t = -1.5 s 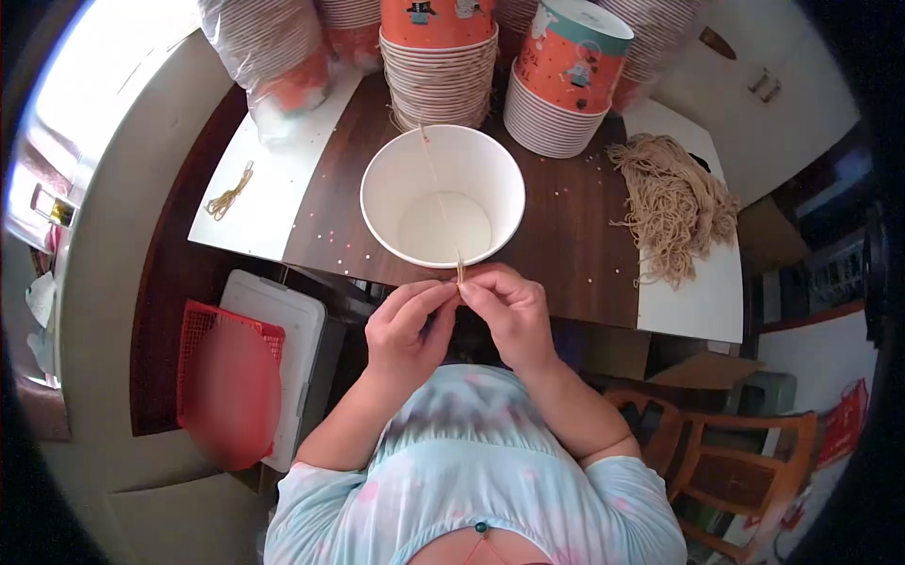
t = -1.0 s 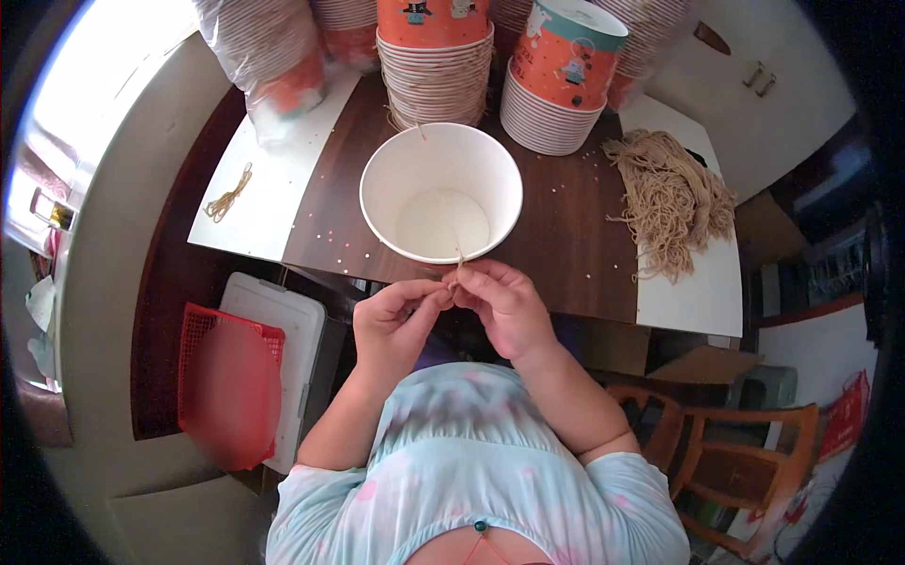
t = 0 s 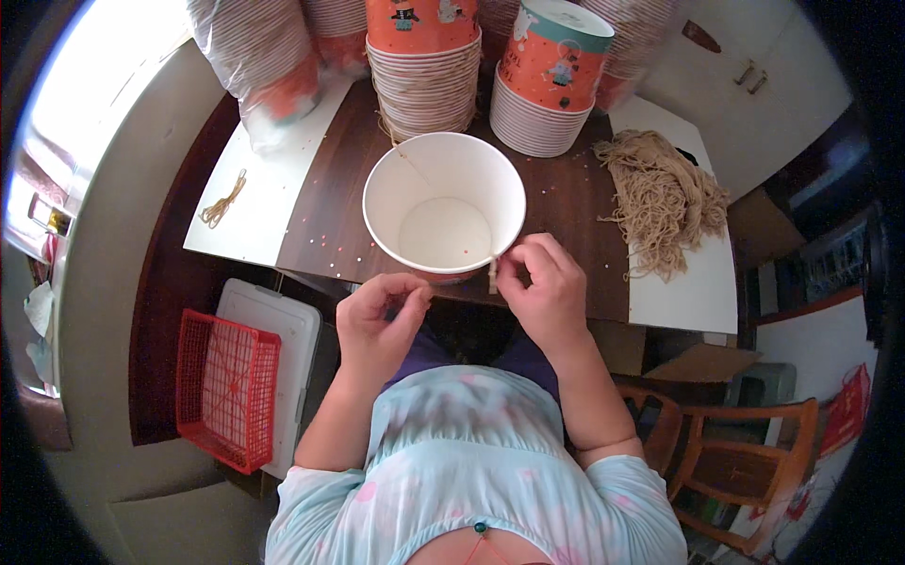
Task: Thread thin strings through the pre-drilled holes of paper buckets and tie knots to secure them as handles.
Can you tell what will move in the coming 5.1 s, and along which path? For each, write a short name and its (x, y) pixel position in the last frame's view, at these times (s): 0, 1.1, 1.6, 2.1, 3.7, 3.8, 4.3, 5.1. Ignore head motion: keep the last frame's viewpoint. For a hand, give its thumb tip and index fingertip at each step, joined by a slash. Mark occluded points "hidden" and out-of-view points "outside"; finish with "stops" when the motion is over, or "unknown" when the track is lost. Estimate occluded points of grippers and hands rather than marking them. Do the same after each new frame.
orange paper bucket: (444, 206) (446, 250) (470, 209) (459, 154) (420, 0) stops
orange paper bucket: (556, 55) (556, 55) (556, 55) (556, 55) (545, 52) (550, 53) outside outside
orange paper bucket: hidden hidden hidden hidden hidden hidden outside (563, 9)
thin twine string: (441, 201) (494, 226) (460, 216) hidden hidden hidden hidden hidden
left hand: (421, 287)/(422, 283) (478, 214)/(477, 219) (425, 186)/(429, 185) (406, 208)/(437, 208) (477, 164)/(476, 154) (488, 161)/(483, 148) (536, 119)/(509, 90) (569, 19)/outside
right hand: (506, 258)/(521, 261) (495, 257)/(507, 252) (507, 243)/(521, 230) (487, 247)/(473, 222) (561, 42)/(573, 25) (569, 41)/(578, 24) outside outside

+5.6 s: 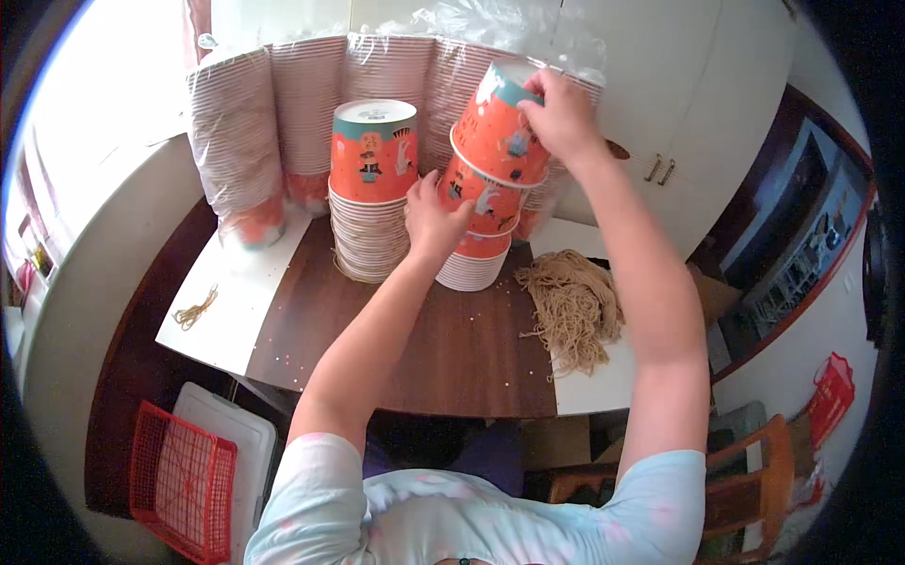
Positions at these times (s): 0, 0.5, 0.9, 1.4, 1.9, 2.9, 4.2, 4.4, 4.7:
orange paper bucket: (506, 124) (515, 241) (413, 323) stops
thin twine string: hidden hidden (556, 369) (528, 377) (501, 406) hidden (507, 389) (507, 391) (510, 383)
left hand: (470, 206)/(431, 177) (454, 306)/(447, 268) (399, 374)/(405, 362) (470, 433)/(473, 424) (464, 435)/(469, 434) (439, 445)/(445, 441) (480, 423)/(485, 421) (480, 429)/(480, 421) (502, 397)/(496, 384)
right hand: (522, 96)/(531, 85) (564, 309)/(563, 296) (561, 362)/(565, 356) (522, 408)/(527, 408) (471, 452)/(468, 455) (485, 419)/(470, 402) (521, 390)/(526, 379) (518, 402)/(521, 383) (522, 387)/(520, 370)

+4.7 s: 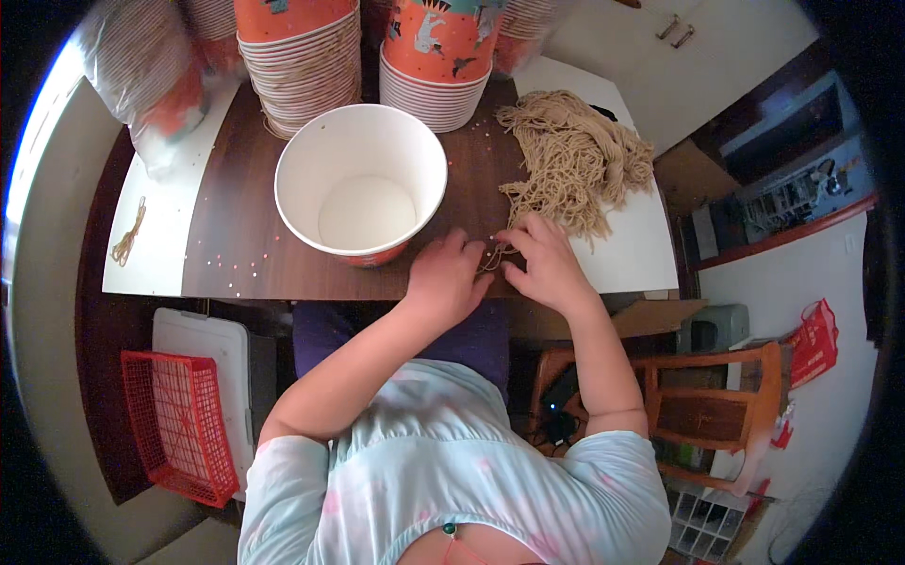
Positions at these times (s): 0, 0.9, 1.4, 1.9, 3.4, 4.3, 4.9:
orange paper bucket: (362, 184) (362, 184) (362, 184) (362, 184) (362, 184) (359, 190) (410, 236)
thin twine string: (493, 256) (410, 340) (423, 342) (444, 329) (410, 358) (426, 246) hidden
left hand: (484, 274)/(475, 257) (394, 340)/(392, 338) (375, 324)/(372, 273) (409, 369)/(425, 377) (404, 355)/(409, 362) (304, 136)/(288, 91) (305, 199)/(323, 193)
right hand: (508, 261)/(506, 238) (425, 367)/(404, 330) (445, 313)/(432, 332) (497, 264)/(478, 280) (413, 373)/(399, 303) (369, 157)/(381, 152) (357, 196)/(363, 195)

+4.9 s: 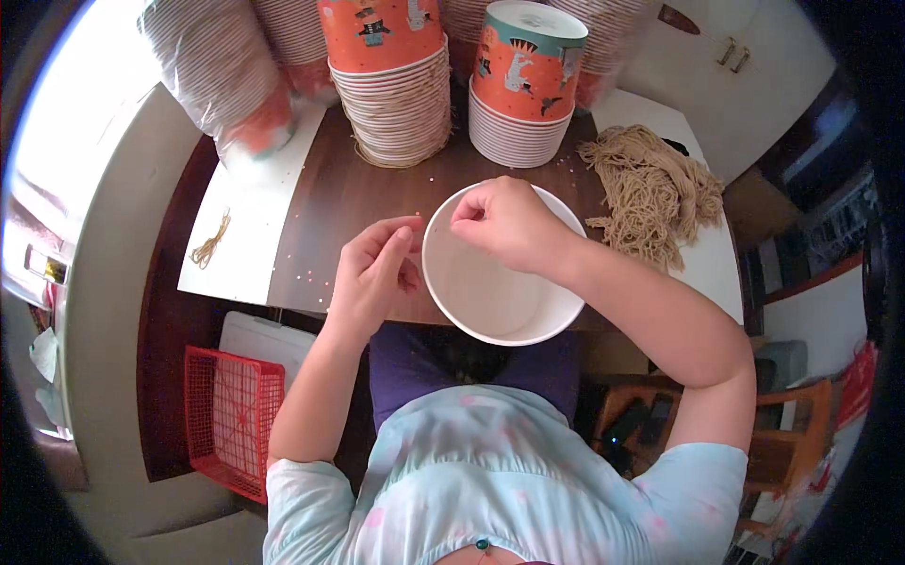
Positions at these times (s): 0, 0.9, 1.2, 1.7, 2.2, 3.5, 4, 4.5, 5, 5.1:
orange paper bucket: (502, 268) (514, 220) (494, 221) (485, 202) (479, 217) (434, 216) (440, 215) (442, 213) (449, 212) (450, 210)
thin twine string: hidden hidden (443, 280) (459, 269) (468, 356) (434, 298) (437, 296) stops
left hand: (407, 228)/(423, 223) (438, 248)/(434, 242) (428, 278)/(427, 279) (422, 268)/(436, 261) (444, 299)/(444, 280) (428, 304)/(402, 294) (432, 309)/(422, 305) (436, 308)/(425, 299) (440, 315)/(432, 314) (434, 315)/(427, 316)
right hand: (456, 228)/(460, 227) (454, 241)/(454, 231) (490, 313)/(489, 256) (482, 275)/(495, 269) (481, 305)/(474, 287) (444, 309)/(423, 298) (452, 296)/(430, 291) (454, 294)/(432, 288) (460, 287)/(443, 286) (464, 282)/(448, 287)

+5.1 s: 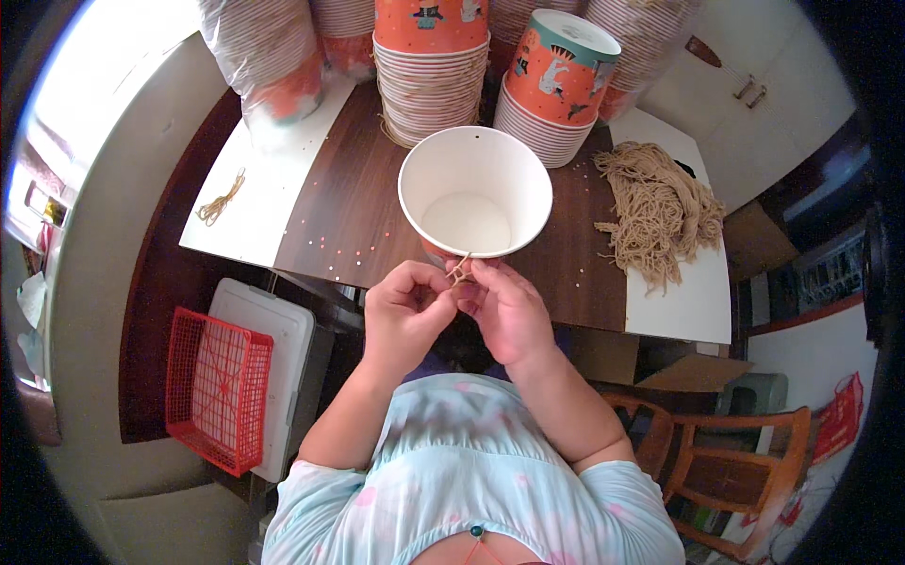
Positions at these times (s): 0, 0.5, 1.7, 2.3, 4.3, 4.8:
orange paper bucket: (474, 194) (440, 194) (426, 204) (511, 212) stops
thin twine string: (460, 271) (466, 275) (492, 304) (464, 261) (511, 259) (499, 266)
left hand: (451, 290)/(443, 290) (455, 290)/(447, 287) (478, 366)/(482, 366) (353, 255)/(371, 220) (454, 230)/(450, 189) (439, 159)/(453, 160)
right hand: (482, 262)/(466, 265) (485, 260)/(500, 263) (483, 260)/(486, 249) (579, 260)/(574, 234) (508, 218)/(511, 209) (471, 174)/(472, 178)

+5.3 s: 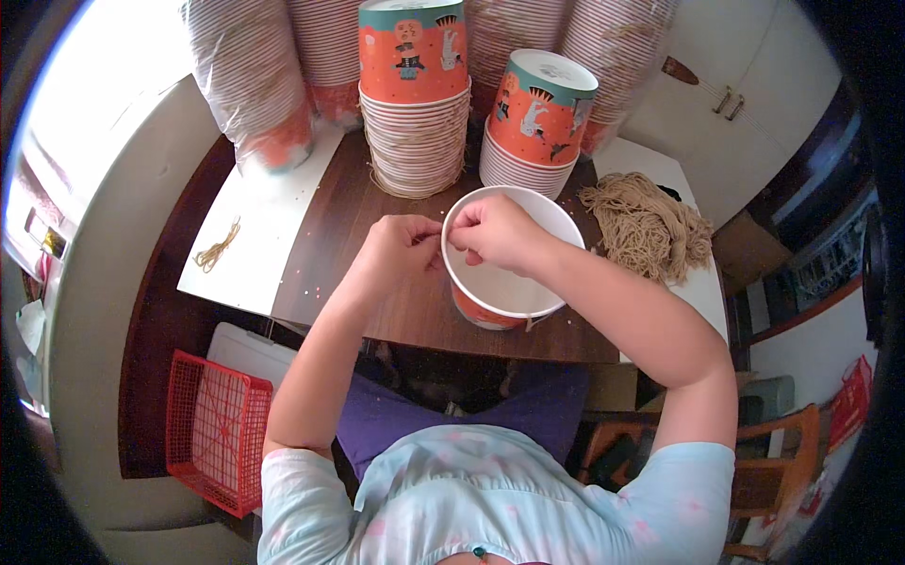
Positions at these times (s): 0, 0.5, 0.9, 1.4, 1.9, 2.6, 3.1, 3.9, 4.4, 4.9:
orange paper bucket: (509, 261) (522, 287) (514, 267) (514, 284) (526, 285) (434, 270) (417, 272) (413, 271) (401, 274) (401, 277)
thin twine string: (529, 323) (587, 254) (561, 242) (485, 323) (482, 346) (442, 326) (423, 326) (415, 309) (404, 297) (405, 292)
left hand: (442, 238)/(447, 240) (448, 331)/(444, 334) (470, 301)/(472, 301) (474, 332)/(480, 331) (464, 350)/(467, 340) (451, 350)/(446, 344) (436, 351)/(430, 345) (431, 354)/(424, 350) stops
right hand: (452, 238)/(455, 244) (517, 364)/(519, 313) (516, 342)/(520, 336) (503, 304)/(517, 289) (497, 363)/(505, 362) (466, 346)/(454, 336) (461, 338)/(442, 335) (449, 341)/(445, 339) (433, 361)/(431, 351) (441, 369)/(431, 350)

